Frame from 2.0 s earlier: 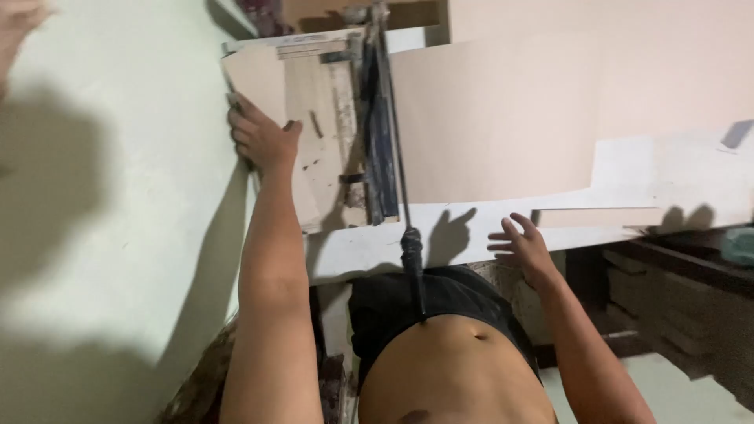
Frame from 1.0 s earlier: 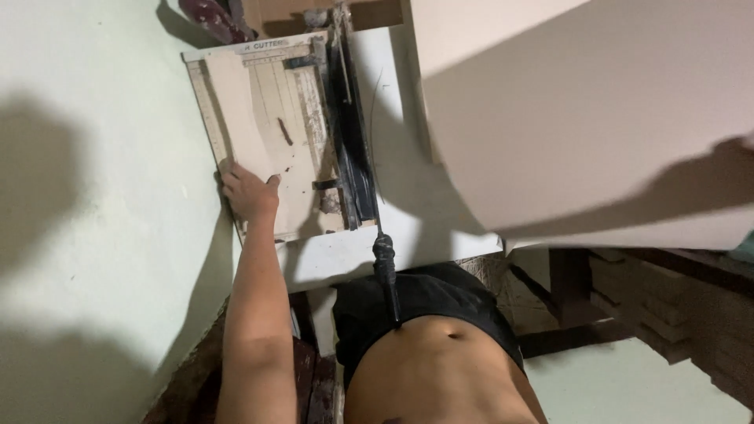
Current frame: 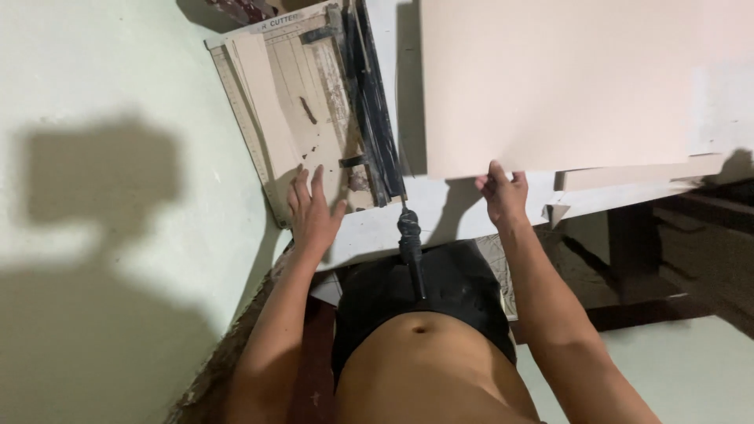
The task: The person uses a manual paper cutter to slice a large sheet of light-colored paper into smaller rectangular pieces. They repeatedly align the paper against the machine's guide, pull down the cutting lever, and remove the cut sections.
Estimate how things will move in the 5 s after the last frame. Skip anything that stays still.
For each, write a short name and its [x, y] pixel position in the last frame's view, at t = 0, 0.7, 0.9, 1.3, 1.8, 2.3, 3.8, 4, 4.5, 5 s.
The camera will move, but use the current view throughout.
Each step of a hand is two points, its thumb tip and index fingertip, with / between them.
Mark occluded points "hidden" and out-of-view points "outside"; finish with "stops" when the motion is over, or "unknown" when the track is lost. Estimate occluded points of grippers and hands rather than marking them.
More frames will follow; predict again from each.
large beige paper sheet: [554, 82] [509, 90] [503, 91] [483, 97] [482, 89] [489, 75] [453, 86] [453, 86] [453, 86] [470, 78]
beige paper strip: hidden hidden hidden hidden [378, 108] [286, 112] hidden hidden hidden hidden
beige paper strip: hidden hidden hidden hidden hidden hidden [369, 93] [364, 117] [256, 109] [261, 110]
left hand: [342, 203]/[319, 168] [374, 165]/[365, 121] [384, 156]/[365, 97] [377, 155]/[365, 92] [355, 143]/[379, 93] [306, 176]/[304, 181] [380, 153]/[385, 129] [385, 180]/[385, 181] [301, 164]/[302, 143] [285, 137]/[238, 112]
right hand: [493, 162]/[501, 164] [441, 160]/[445, 161] [438, 160]/[441, 159] [393, 212]/[418, 176] [386, 241]/[420, 202] [480, 153]/[479, 161] [386, 241]/[413, 202] [391, 240]/[405, 210] [411, 213]/[422, 197] [476, 151]/[486, 154]

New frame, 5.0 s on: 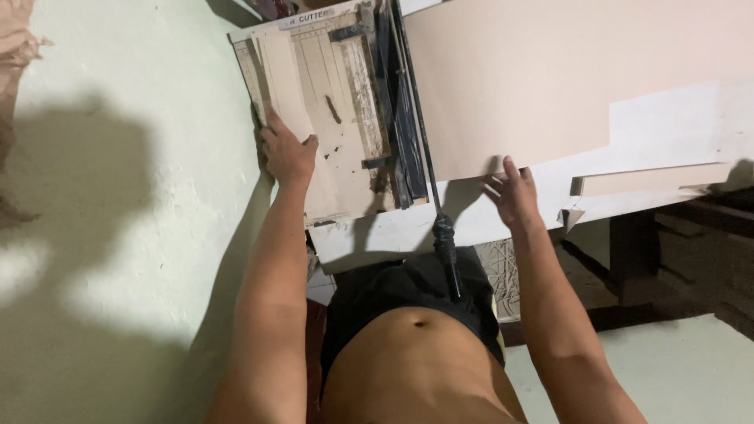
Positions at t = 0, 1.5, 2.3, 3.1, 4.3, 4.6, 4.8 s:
large beige paper sheet: [507, 82] [499, 97] [501, 86] [502, 117] [493, 97] stops
beige paper strip: hidden [401, 106] [296, 106] hidden hidden hidden hidden
left hand: [312, 137]/[266, 109] [402, 158]/[394, 96] [336, 173]/[336, 179] [348, 159]/[333, 117] [407, 164]/[398, 105] stops
right hand: [508, 155]/[513, 158] [435, 235]/[438, 200] [408, 163]/[413, 165] [502, 194]/[507, 194] [431, 237]/[441, 207] [431, 233]/[438, 205] [423, 248]/[444, 212]

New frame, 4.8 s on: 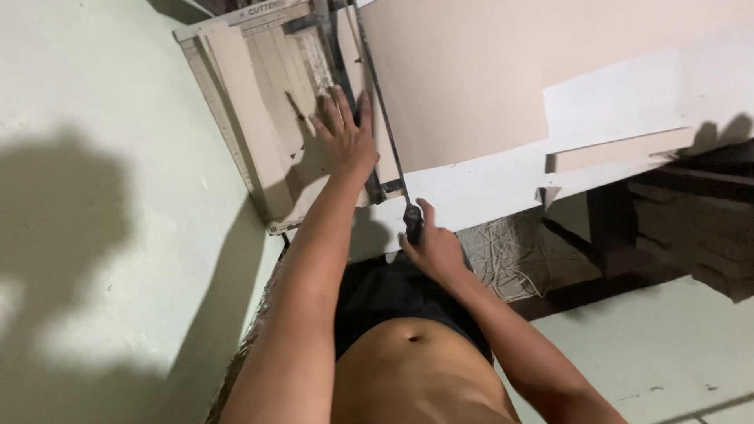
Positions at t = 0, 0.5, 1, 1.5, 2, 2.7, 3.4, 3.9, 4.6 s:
large beige paper sheet: [457, 80] [457, 80] [442, 82] [443, 82] [451, 77] [436, 87] [428, 86] [438, 72] [438, 72]
beige paper strip: [368, 94] [278, 103] hidden hidden hidden hidden hidden hidden hidden
beige paper strip: hidden hidden hidden hidden [371, 92] [244, 106] hidden hidden hidden
beige paper strip: hidden hidden hidden hidden hidden hidden hidden [371, 87] [238, 101]
left hand: [374, 156]/[362, 96] [312, 186]/[310, 189] [360, 149]/[358, 103] [376, 153]/[361, 89] [370, 140]/[372, 98] [287, 160]/[292, 162] [377, 154]/[362, 85] [379, 149]/[366, 86] [296, 159]/[288, 127]
right hand: [400, 239]/[418, 201] [483, 141]/[488, 152] [453, 158]/[446, 167] [395, 230]/[428, 173] [407, 234]/[428, 200] [456, 163]/[457, 173] [424, 183]/[429, 164] [406, 227]/[421, 197] [452, 176]/[462, 161]

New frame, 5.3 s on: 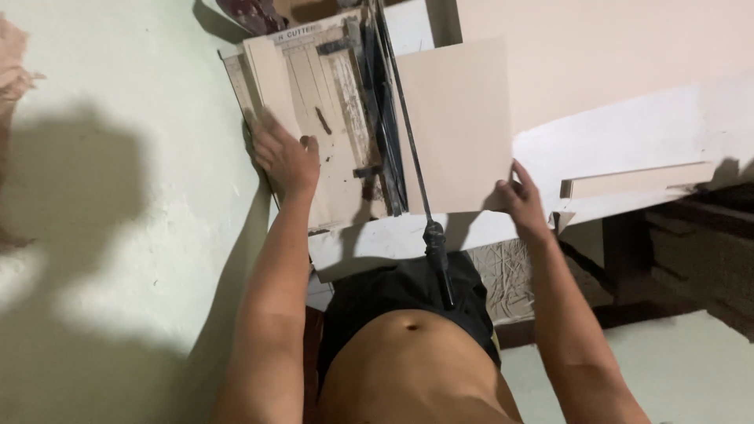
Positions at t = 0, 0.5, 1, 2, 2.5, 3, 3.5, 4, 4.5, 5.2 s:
large beige paper sheet: [457, 127] [439, 112] [445, 104] [443, 100] [454, 117] [426, 121] [427, 117] [433, 116] [433, 116] [446, 139]
beige paper strip: hidden hidden [390, 110] [276, 117] hidden hidden hidden hidden hidden hidden
beige paper strip: hidden hidden hidden hidden hidden hidden hidden [390, 119] [361, 134] [282, 119]
left hand: [313, 137]/[260, 108] [396, 169]/[382, 118] [395, 169]/[385, 112] [315, 178]/[317, 184] [348, 177]/[348, 154] [388, 171]/[383, 135] [394, 169]/[385, 113] [399, 168]/[387, 112] [393, 197]/[393, 199] [320, 157]/[289, 123]
right hand: [498, 180]/[509, 156] [483, 158]/[496, 134] [426, 243]/[432, 211] [436, 168]/[429, 156] [513, 172]/[521, 150] [473, 169]/[479, 149] [462, 197]/[481, 167] [422, 261]/[439, 223] [444, 176]/[484, 158] [476, 191]/[484, 172]

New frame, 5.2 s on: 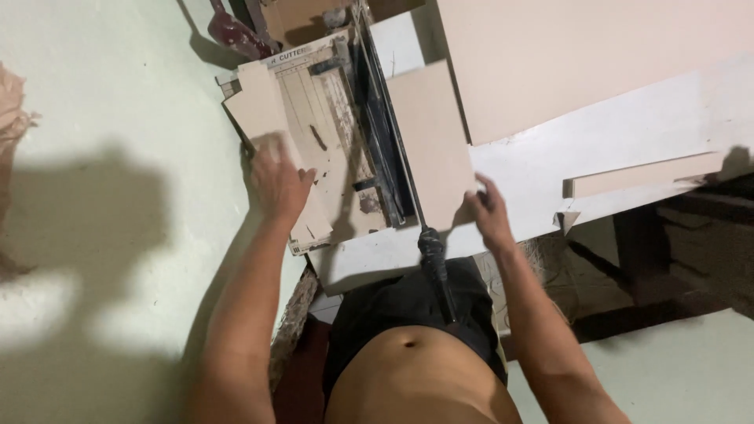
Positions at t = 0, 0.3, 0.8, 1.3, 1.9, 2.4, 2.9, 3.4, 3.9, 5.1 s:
large beige paper sheet: [434, 144] [408, 132] [404, 118] [411, 108] [411, 108] [412, 110] [395, 115] [399, 111] [408, 113] [402, 106]
beige paper strip: hidden hidden hidden [379, 114] [371, 133] [301, 131] [302, 127] [302, 127] [302, 127] hidden
beige paper strip: hidden hidden hidden hidden hidden hidden hidden hidden [384, 116] [309, 124]
left hand: [312, 170]/[280, 139] [300, 168]/[267, 144] [390, 170]/[372, 114] [388, 171]/[373, 116] [394, 195]/[403, 190] [326, 196]/[332, 181] [388, 173]/[373, 120] [388, 171]/[372, 119] [391, 172]/[380, 137] [315, 153]/[306, 128]
right hand: [467, 194]/[476, 174] [444, 181]/[448, 158] [444, 163]/[442, 139] [413, 254]/[425, 226] [433, 165]/[445, 164] [440, 152]/[446, 145] [426, 162]/[422, 137] [404, 256]/[435, 198] [416, 251]/[436, 231] [413, 156]/[435, 138]

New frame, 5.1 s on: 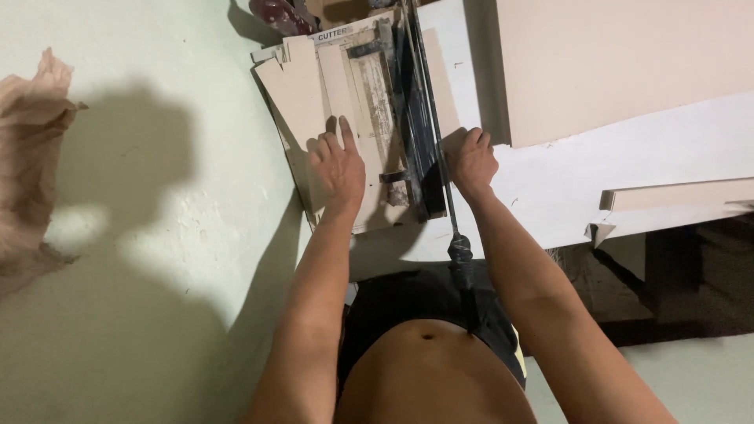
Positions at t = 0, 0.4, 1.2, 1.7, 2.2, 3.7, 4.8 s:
large beige paper sheet: [442, 104] [451, 114] [420, 127] [421, 125] [420, 122] [425, 124] [369, 195]
paper cutter lever with black handle: [451, 212] [451, 212] [451, 212] [451, 212] [451, 212] [450, 207] [460, 258]
left hand: [348, 149]/[341, 122] [349, 145]/[341, 111] [359, 136]/[338, 123] [360, 138]/[335, 131] [330, 135]/[280, 127] [426, 181]/[415, 124] [371, 216]/[381, 210]
right hand: [447, 157]/[473, 140] [467, 155]/[470, 144] [448, 160]/[439, 162] [442, 168]/[441, 166] [446, 167]/[438, 159] [453, 262]/[464, 222] [463, 328]/[461, 271]

